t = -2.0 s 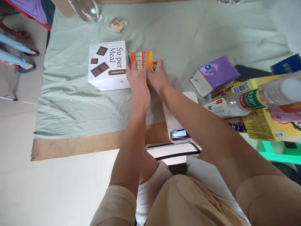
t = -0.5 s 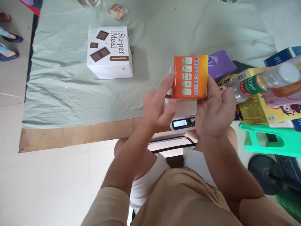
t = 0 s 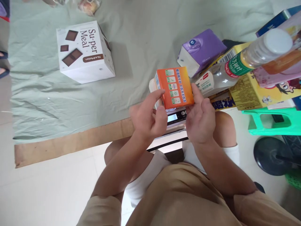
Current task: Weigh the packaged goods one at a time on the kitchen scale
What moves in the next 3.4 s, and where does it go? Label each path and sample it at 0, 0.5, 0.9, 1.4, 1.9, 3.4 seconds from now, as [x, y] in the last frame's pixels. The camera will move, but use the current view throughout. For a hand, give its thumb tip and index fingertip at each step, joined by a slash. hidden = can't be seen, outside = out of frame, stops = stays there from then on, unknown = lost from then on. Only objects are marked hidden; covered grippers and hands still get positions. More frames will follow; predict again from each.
left hand: [160, 105]/[166, 93] [131, 64]/[132, 97] [139, 78]/[144, 82] [134, 72]/[147, 78] [146, 73]/[151, 81] [123, 67]/[129, 76]
right hand: [205, 94]/[185, 81] [220, 135]/[211, 124] [222, 131]/[217, 120] [216, 134]/[209, 124] [194, 126]/[193, 117] unknown

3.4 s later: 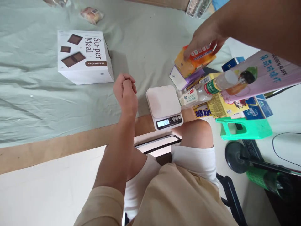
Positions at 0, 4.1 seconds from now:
left hand: [128, 77]/[132, 85] [136, 80]/[139, 90]

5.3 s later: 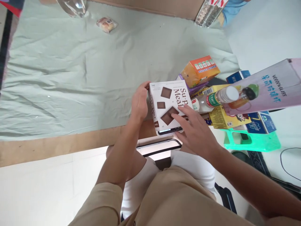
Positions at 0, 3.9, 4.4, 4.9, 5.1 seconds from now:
orange soap pack: [200, 71] [214, 56] [194, 79] [172, 105] [170, 104]
white Super Meal box: [170, 105] [201, 57] stops
left hand: [145, 86]/[152, 84] [208, 36]/[226, 55] unknown
right hand: [178, 127]/[171, 115] [237, 25]/[224, 52] unknown

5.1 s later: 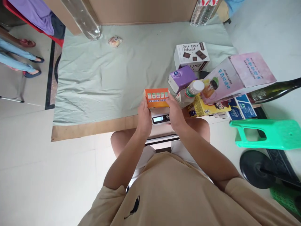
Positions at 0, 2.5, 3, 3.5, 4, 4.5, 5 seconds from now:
left hand: [142, 98]/[152, 92] [94, 91]/[121, 94] [123, 87]/[124, 88] [130, 92]/[135, 100] [131, 94]/[136, 102] [152, 110]/[145, 91] [155, 113]/[145, 89]

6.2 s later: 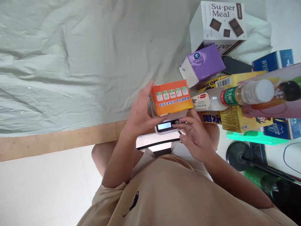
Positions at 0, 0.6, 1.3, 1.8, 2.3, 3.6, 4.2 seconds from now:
orange soap pack: [171, 99] [141, 85] [48, 119] outside [28, 132] stops
clear bottle with green label: [229, 97] [229, 97] [229, 97] [229, 97] [229, 97] [216, 95] [193, 84]
left hand: [169, 120]/[155, 81] [149, 118]/[107, 75] unknown
right hand: [178, 135]/[177, 123] [178, 146]/[177, 133] [160, 158]/[155, 151] [148, 162]/[145, 158] [176, 155]/[172, 149] [194, 164]/[192, 145] [193, 155]/[195, 141]

